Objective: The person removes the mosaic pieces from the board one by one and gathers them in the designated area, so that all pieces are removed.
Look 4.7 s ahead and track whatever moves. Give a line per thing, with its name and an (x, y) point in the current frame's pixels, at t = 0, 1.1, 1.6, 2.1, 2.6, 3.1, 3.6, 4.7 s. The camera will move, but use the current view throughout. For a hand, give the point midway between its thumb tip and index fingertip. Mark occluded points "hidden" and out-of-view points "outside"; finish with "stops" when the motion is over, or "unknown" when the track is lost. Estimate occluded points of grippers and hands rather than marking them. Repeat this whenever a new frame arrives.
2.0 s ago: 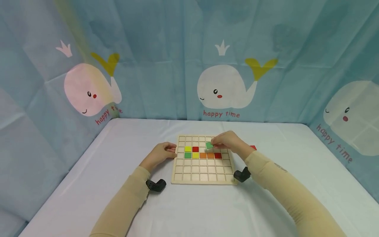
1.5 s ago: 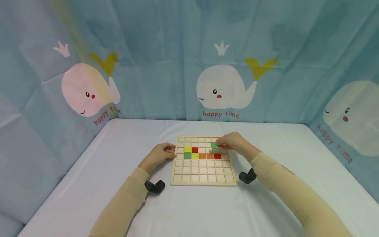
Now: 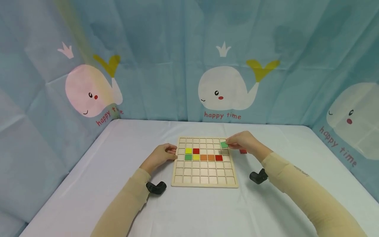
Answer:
green square tile: (224, 145) (241, 145) (249, 145) (257, 146) (263, 148) (264, 150) (264, 150) hidden
right hand: (223, 142) (240, 142) (248, 142) (257, 143) (264, 145) (263, 149) (265, 148) (256, 144)

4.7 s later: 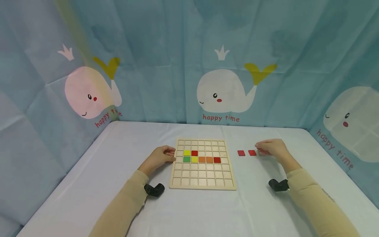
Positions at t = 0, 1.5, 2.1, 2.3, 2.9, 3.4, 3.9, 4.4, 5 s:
red square tile: (194, 153) (194, 153) (194, 153) (194, 153) (194, 153) (194, 153) (195, 152) (204, 150) (215, 150)
right hand: (254, 146) (204, 147) (196, 151) (195, 152) (193, 152) (192, 151) (192, 150) (202, 148) (214, 147)

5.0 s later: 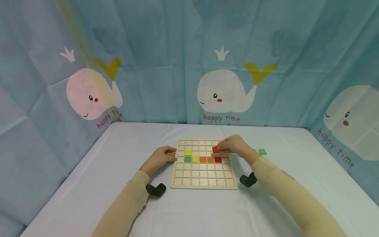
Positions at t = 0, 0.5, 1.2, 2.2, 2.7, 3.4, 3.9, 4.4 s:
red square tile: (216, 149) (226, 149) (233, 149) (247, 151) (254, 151) (264, 151) (269, 151) (271, 151)
right hand: (214, 147) (224, 147) (231, 147) (247, 148) (254, 148) (265, 148) (269, 148) (272, 149)

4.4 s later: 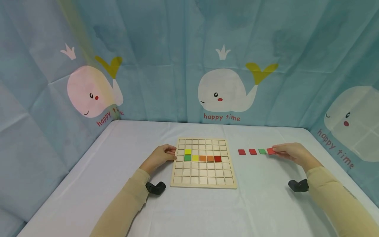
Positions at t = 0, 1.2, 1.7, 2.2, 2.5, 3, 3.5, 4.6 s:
right hand: (272, 149) (276, 149) (277, 150) (260, 141) (245, 142) (223, 143) (207, 142) (187, 147)

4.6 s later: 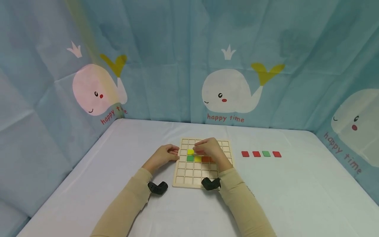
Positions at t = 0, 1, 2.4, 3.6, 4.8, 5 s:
yellow square tile: (191, 152) (191, 152) (190, 152) (190, 152) (210, 153) (213, 154)
right hand: (190, 147) (190, 150) (188, 150) (188, 151) (208, 150) (212, 151)

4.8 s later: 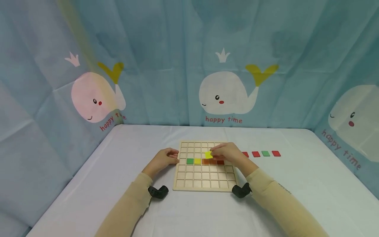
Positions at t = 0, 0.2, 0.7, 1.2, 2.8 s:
yellow square tile: (209, 155) (213, 156) (225, 151) (234, 151) (273, 151)
right hand: (207, 152) (211, 153) (224, 148) (234, 147) (275, 147)

